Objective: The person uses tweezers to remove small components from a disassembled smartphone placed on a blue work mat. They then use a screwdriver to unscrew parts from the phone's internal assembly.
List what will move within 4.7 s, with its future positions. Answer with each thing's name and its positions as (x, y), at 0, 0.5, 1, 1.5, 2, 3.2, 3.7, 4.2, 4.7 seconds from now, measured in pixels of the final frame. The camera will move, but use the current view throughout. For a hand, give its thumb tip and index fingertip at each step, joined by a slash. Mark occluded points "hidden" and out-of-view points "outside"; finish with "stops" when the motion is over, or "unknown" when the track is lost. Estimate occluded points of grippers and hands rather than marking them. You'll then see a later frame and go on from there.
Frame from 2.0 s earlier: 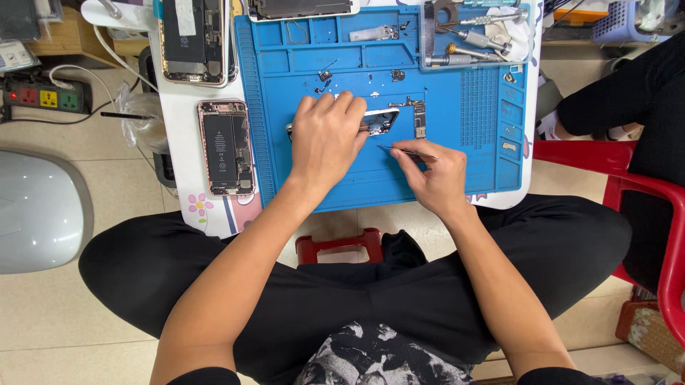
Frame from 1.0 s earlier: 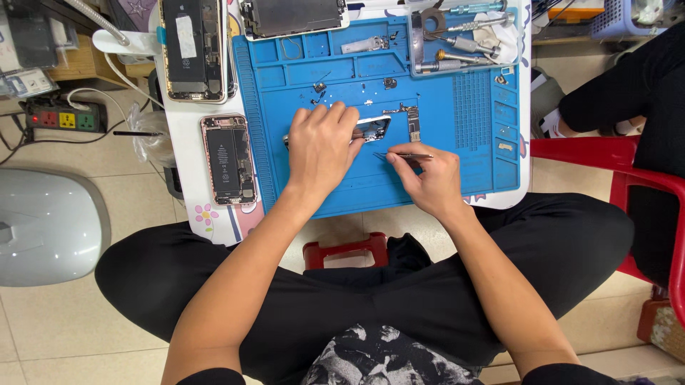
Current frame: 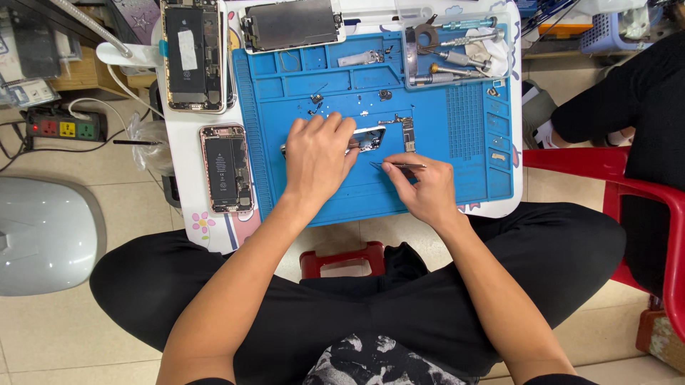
left hand: (352, 144)/(346, 143) (351, 147)/(346, 139) (351, 143)/(345, 142) (351, 147)/(346, 139) (351, 149)/(348, 132) (352, 148)/(348, 131) (352, 149)/(349, 129) (352, 145)/(345, 136) (352, 145)/(345, 136)
right hand: (387, 161)/(383, 163) (386, 162)/(382, 162) (385, 163)/(379, 164) (384, 167)/(377, 168) (383, 168)/(375, 170) stops

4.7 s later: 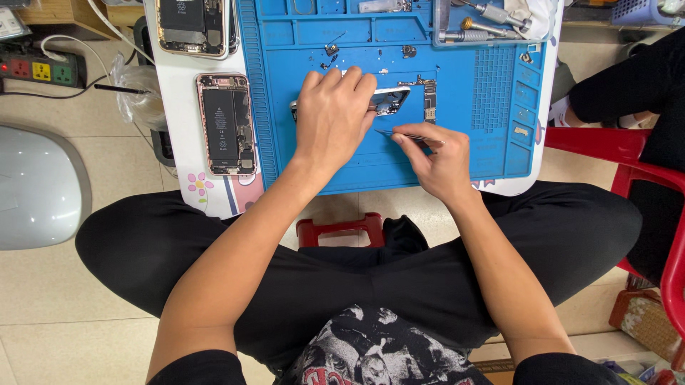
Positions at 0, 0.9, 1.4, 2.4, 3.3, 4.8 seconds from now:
curved metal tweezers: (411, 137) (411, 136) (413, 134) (428, 126) (424, 123) (417, 128)
right hand: (396, 136)/(394, 130) (397, 135)/(395, 129) (398, 132)/(395, 126) (413, 120)/(409, 116) (404, 118)/(401, 117) (402, 124)/(399, 119)

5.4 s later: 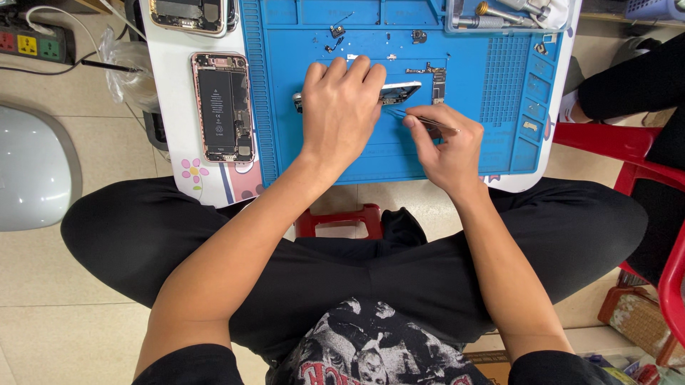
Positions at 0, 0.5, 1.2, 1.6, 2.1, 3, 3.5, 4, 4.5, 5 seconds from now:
curved metal tweezers: (425, 121) (420, 129) (416, 133) (416, 132) (416, 132) (431, 119) (432, 116) (431, 117) (430, 118) (485, 130)
right hand: (411, 115)/(407, 115) (405, 123)/(399, 121) (403, 126)/(398, 123) (405, 124)/(398, 124) (403, 125)/(396, 124) (413, 111)/(409, 108) (412, 110)/(409, 106) (412, 112)/(409, 106) (412, 110)/(409, 106) (456, 117)/(451, 114)

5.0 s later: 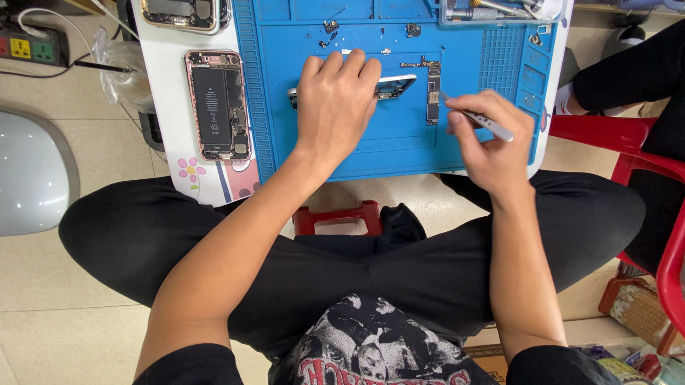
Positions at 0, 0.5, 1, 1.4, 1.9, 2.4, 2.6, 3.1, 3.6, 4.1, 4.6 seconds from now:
silver precision screwdriver: outside outside outside (456, 97) (419, 81) (409, 72) (406, 73) (404, 74) (403, 77) (393, 74) (385, 64)
right hand: (451, 109)/(446, 106) (480, 120)/(462, 95) outside (448, 110)/(444, 99) (410, 81)/(417, 83) (404, 68)/(410, 67) (405, 70)/(410, 69) (403, 70)/(407, 71) (395, 73)/(410, 76) (384, 68)/(397, 66) (382, 55)/(383, 57)

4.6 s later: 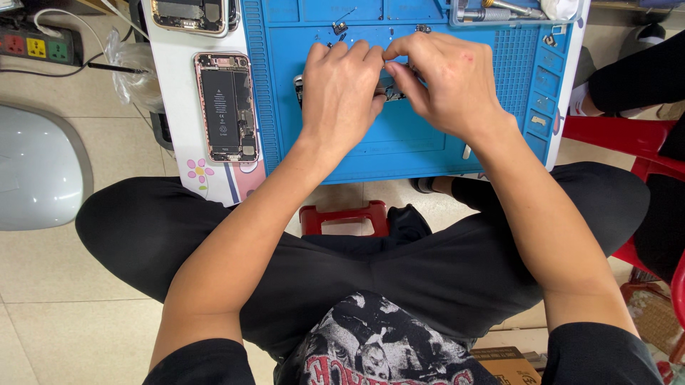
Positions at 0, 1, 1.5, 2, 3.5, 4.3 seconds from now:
silver precision screwdriver: (396, 66) (401, 66) (394, 66) (426, 75) outside outside
left hand: (373, 91)/(371, 71) (367, 88)/(366, 71) (373, 93)/(370, 66) (378, 92)/(372, 74) (399, 90)/(374, 75) (415, 80)/(374, 62)
right hand: (393, 56)/(394, 59) (394, 60)/(385, 39) (392, 52)/(384, 47) (425, 58)/(419, 53) outside (513, 13)/outside

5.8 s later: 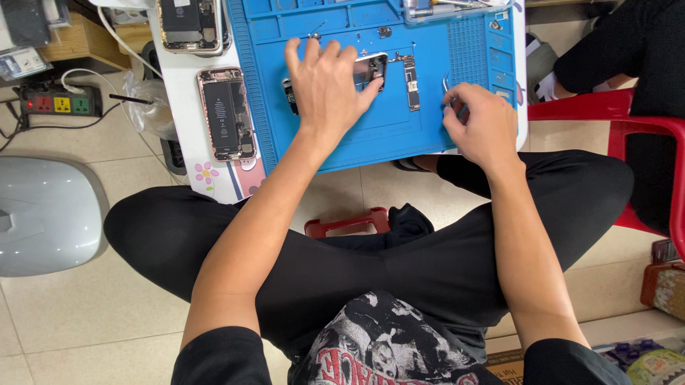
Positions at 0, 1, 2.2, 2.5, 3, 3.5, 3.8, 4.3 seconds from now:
curved metal tweezers: (447, 101) outside (507, 26) (501, 25) (494, 25) (492, 23) (488, 24) (485, 25)
left hand: (383, 74)/(351, 64) (383, 72)/(349, 62) (347, 100)/(351, 72) (347, 98)/(352, 72) (344, 96)/(352, 74) (340, 89)/(353, 72) stops
right hand: (449, 112)/(446, 106) (545, 53)/(537, 54) (491, 68)/(484, 65) (485, 65)/(480, 61) stops

